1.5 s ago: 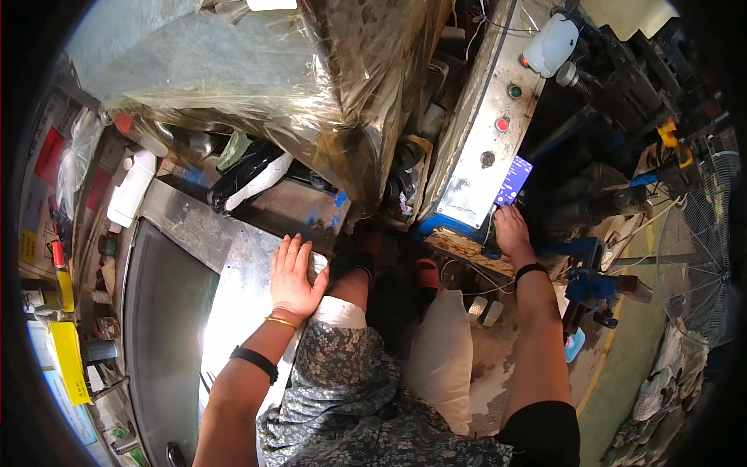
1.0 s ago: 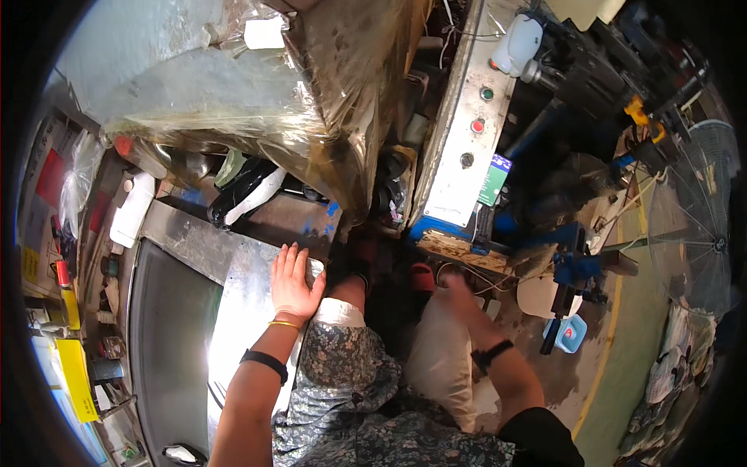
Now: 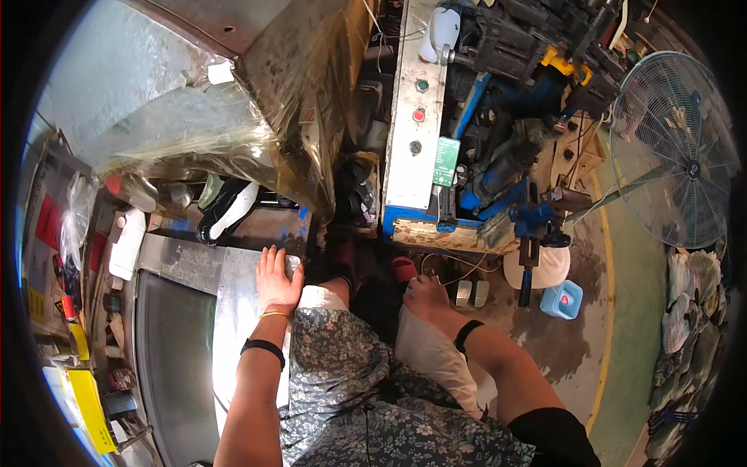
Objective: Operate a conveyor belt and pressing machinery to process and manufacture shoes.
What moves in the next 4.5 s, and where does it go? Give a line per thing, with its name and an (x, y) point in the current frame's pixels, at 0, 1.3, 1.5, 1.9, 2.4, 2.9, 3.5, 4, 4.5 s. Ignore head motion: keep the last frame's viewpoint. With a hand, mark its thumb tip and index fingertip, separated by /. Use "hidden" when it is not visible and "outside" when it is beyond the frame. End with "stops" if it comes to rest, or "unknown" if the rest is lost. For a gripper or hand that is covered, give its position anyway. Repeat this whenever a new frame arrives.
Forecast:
black shoe on a green last: (228, 210) (228, 210) (228, 205) (239, 207) (274, 200) (250, 218) stops
left hand: (298, 268)/(281, 249) (304, 269)/(285, 250) (250, 243)/(239, 218) (245, 234)/(224, 207) (281, 219)/(253, 187) outside unknown
right hand: (406, 298)/(413, 288) (425, 222)/(425, 211) (419, 304)/(418, 295) (421, 298)/(423, 296) (417, 298)/(419, 297) (409, 294)/(413, 294) (398, 307)/(400, 307) (392, 314)/(394, 313) (397, 331)/(398, 325)

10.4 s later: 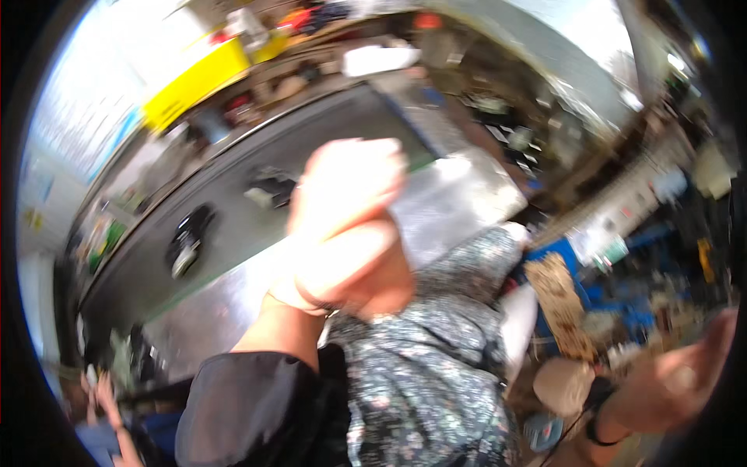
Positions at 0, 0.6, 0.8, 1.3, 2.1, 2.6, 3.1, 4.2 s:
glossy black shoe with white insole: (272, 189) (257, 190) (284, 165) (470, 265) (457, 295) (455, 304) (452, 290) (446, 287)
left hand: (367, 265)/(371, 230) (294, 182)/(249, 191) (292, 182)/(263, 165) (419, 309)/(439, 248) (490, 261)/(496, 237) (481, 270)/(484, 247) (466, 240)/(454, 250) (479, 228)/(478, 241)
right hand: (647, 316)/(669, 284) (434, 288)/(430, 281) (436, 286)/(433, 279) (520, 236)/(537, 217) (480, 302)/(477, 295) (480, 287)/(483, 290) (471, 279)/(485, 268) (496, 228)/(497, 235)

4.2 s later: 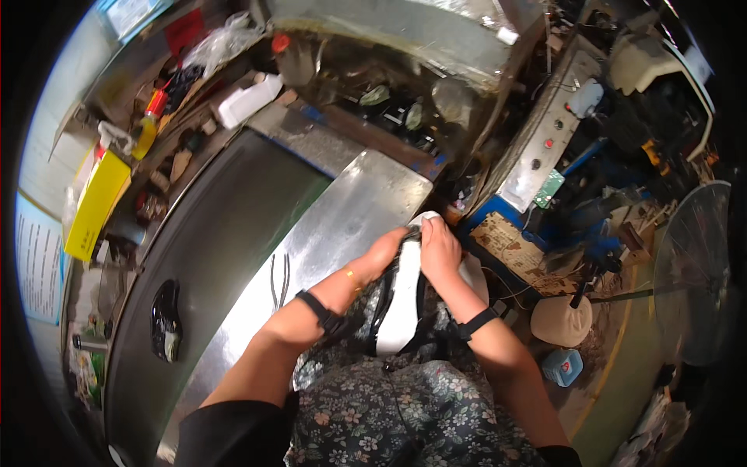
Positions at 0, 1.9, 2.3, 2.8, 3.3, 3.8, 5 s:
glossy black shoe with white insole: (400, 294) (656, 203) (658, 207) (648, 197) (649, 185) (654, 171) hidden
glossy black shoe with white insole: (167, 320) (167, 320) (167, 320) (167, 320) (167, 320) (167, 320) (191, 274)
left hand: (409, 230)/(414, 241) (397, 299)/(401, 293) (405, 296)/(409, 290) (418, 302)/(422, 297) (413, 301)/(417, 296) (269, 289)/(268, 280) (222, 277)/(200, 276)
right hand: (424, 225)/(430, 229) (646, 214)/(655, 192) (648, 216)/(661, 198) (627, 215)/(644, 199) (633, 197)/(646, 182) (642, 183)/(654, 169) (491, 318)/(488, 317)

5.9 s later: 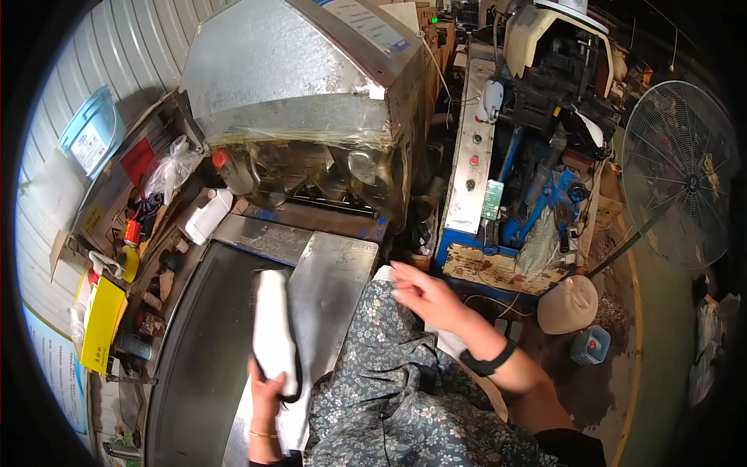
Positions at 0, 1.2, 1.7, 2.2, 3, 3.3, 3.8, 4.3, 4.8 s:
glossy black shoe with white insole: (584, 132) (584, 132) (584, 132) (584, 132) (584, 132) (584, 132) (584, 132) (584, 132) (581, 155)
glossy black shoe with white insole: (275, 332) (398, 350) (391, 349) (395, 348) (365, 336) (370, 342) (377, 341) (352, 334) (307, 309)
left hand: (284, 376)/(263, 348) (389, 335)/(368, 299) (380, 322)/(371, 301) (387, 322)/(379, 304) (352, 343)/(343, 329) (340, 299)/(363, 301) (371, 320)/(355, 301) (348, 357)/(339, 330) (336, 362)/(324, 338)
right hand: (399, 297)/(398, 270) (378, 326)/(373, 308) (407, 321)/(395, 333) (396, 339)/(398, 328) (371, 336)/(385, 315) (387, 315)/(384, 312) (374, 280)/(364, 284) (413, 251)/(411, 250) (577, 179)/(597, 160)

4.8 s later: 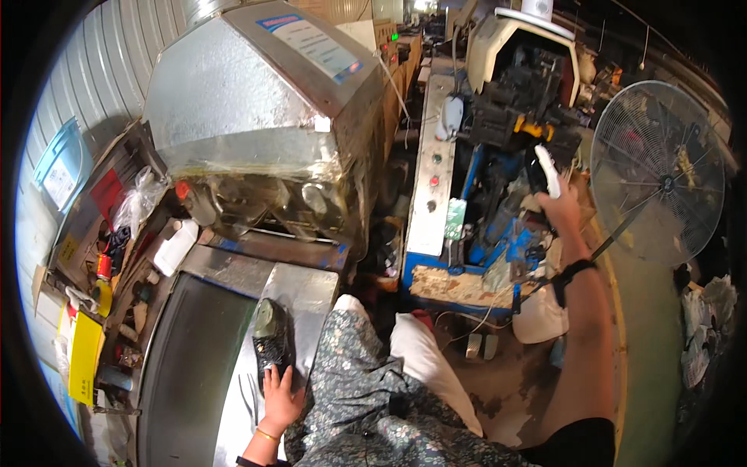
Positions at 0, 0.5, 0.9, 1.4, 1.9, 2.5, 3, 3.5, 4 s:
glossy black shoe with white insole: (545, 175) (547, 180) (519, 212) (385, 392) (322, 290) (299, 236) stops
glossy black shoe with white insole: (272, 341) (271, 348) (271, 348) (271, 348) (271, 342) (293, 328) (526, 228) (551, 176) (541, 174)
left hand: (305, 392)/(291, 368) (357, 377)/(358, 361) (399, 338)/(403, 321) (383, 387)/(372, 366) (271, 358)/(257, 347) (286, 330)/(282, 328) (362, 379)/(364, 373) (368, 377)/(369, 371) (374, 375)/(375, 370)
right hand: (543, 198)/(564, 176) (545, 202)/(564, 181) (524, 271)/(555, 227) (403, 388)/(384, 369) (341, 292)/(340, 278) (302, 356)/(311, 322) (535, 269)/(547, 228) (552, 190)/(556, 162) (529, 202)/(538, 173)

